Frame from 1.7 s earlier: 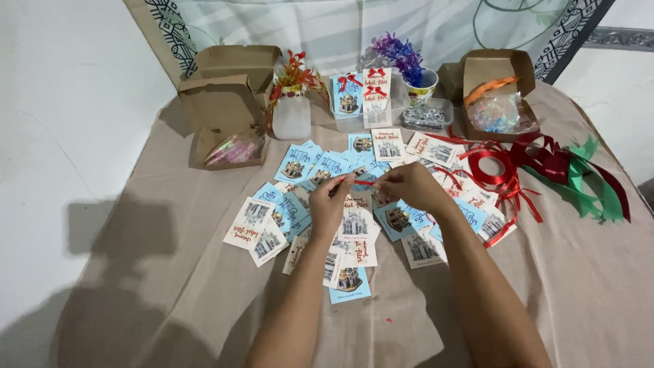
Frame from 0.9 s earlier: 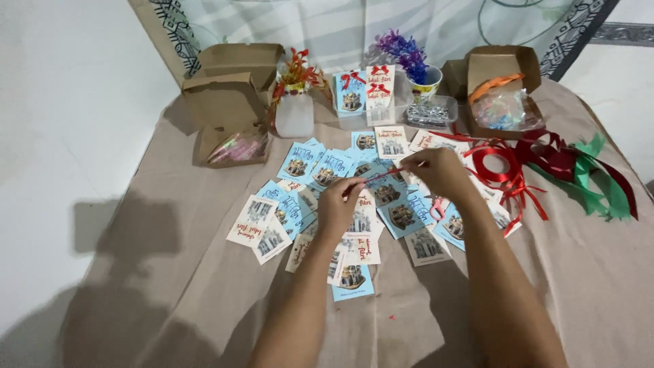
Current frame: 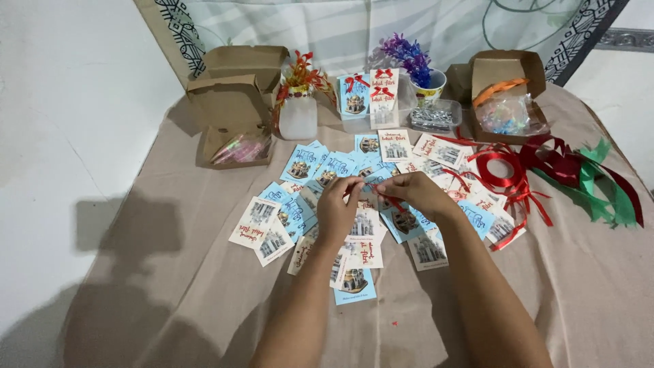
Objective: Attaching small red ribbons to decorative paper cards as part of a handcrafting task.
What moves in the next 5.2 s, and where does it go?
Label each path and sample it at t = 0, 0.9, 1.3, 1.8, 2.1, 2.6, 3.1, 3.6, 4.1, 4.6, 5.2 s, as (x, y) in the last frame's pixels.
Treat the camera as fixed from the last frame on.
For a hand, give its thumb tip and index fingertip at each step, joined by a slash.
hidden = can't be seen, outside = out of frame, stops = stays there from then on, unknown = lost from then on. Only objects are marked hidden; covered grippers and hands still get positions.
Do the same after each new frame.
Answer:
short red ribbon: (382, 193) (364, 177) (365, 176) (363, 174) (358, 177) (356, 175) (359, 176) (359, 177) (358, 177) (359, 178) (363, 180)
right hand: (383, 186)/(378, 191) (369, 185)/(370, 180) (370, 183)/(365, 174) (374, 179)/(370, 162) (371, 191)/(367, 163) (362, 185)/(361, 184) (366, 184)/(363, 179) (365, 185)/(362, 179) (366, 186)/(364, 180) (381, 173)/(373, 170) (368, 183)/(368, 167)

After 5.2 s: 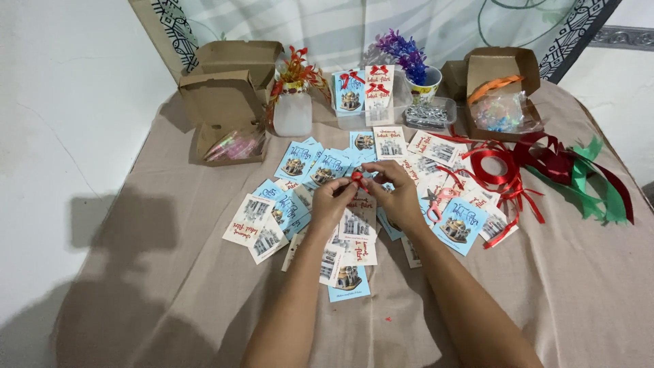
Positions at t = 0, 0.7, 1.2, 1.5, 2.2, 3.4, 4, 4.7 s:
right hand: (362, 181)/(363, 164) (360, 182)/(360, 176) (364, 181)/(366, 177) (365, 180)/(366, 176) (367, 186)/(362, 183) stops

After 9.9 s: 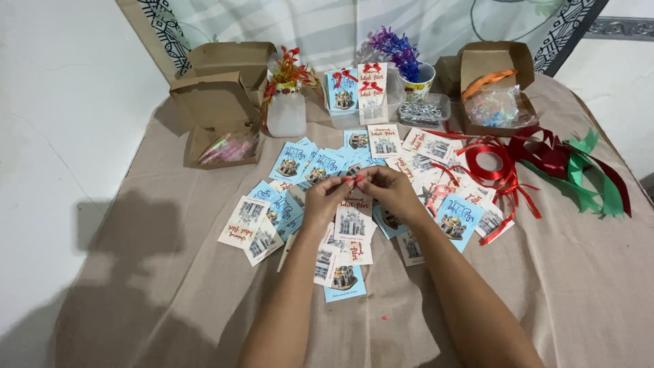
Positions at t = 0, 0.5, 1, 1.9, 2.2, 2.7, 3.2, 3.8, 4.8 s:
right hand: (355, 186)/(353, 177) (360, 188)/(357, 178) (357, 184)/(356, 179) (361, 181)/(360, 180) (398, 150)/(390, 152) (430, 113)/(430, 112) (422, 114)/(430, 112) (426, 107)/(433, 119) (429, 89)/(431, 84)

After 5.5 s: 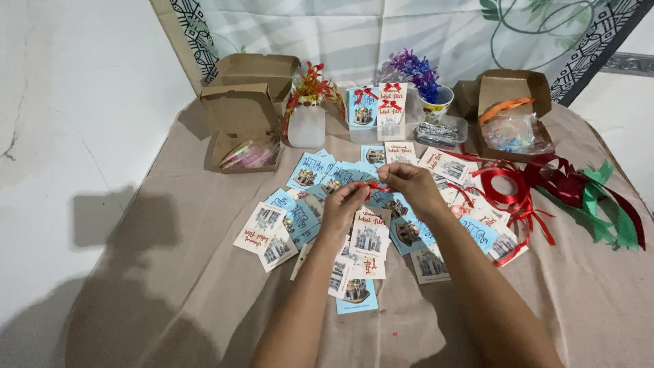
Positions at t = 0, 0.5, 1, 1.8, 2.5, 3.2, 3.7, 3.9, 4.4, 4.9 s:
short red ribbon: (374, 187) (370, 185) (371, 185) (371, 184) (363, 184) (361, 182) (359, 184) (361, 189) (366, 196) (369, 196)
silver twist tie: (377, 177) hidden hidden hidden (362, 192) (359, 190) (359, 188) hidden hidden hidden
right hand: (380, 175)/(379, 171) (372, 190)/(371, 183) (368, 192)/(369, 185) (365, 192)/(366, 188) (361, 195)/(364, 198) (361, 196)/(361, 193) (363, 195)/(361, 193) (372, 186)/(366, 188) (372, 193)/(370, 190) (374, 190)/(375, 188)

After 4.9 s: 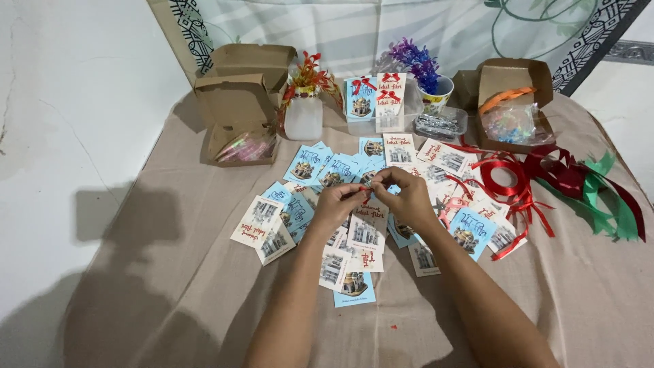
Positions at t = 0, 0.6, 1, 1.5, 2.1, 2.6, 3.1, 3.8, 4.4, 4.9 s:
right hand: (372, 184)/(373, 182) (375, 184)/(372, 182) (375, 194)/(374, 186) (374, 188)/(373, 182) (372, 185)/(368, 183) (372, 185)/(369, 180) (375, 186)/(376, 184) (383, 173)/(378, 170) (379, 186)/(374, 179) (385, 177)/(374, 169)

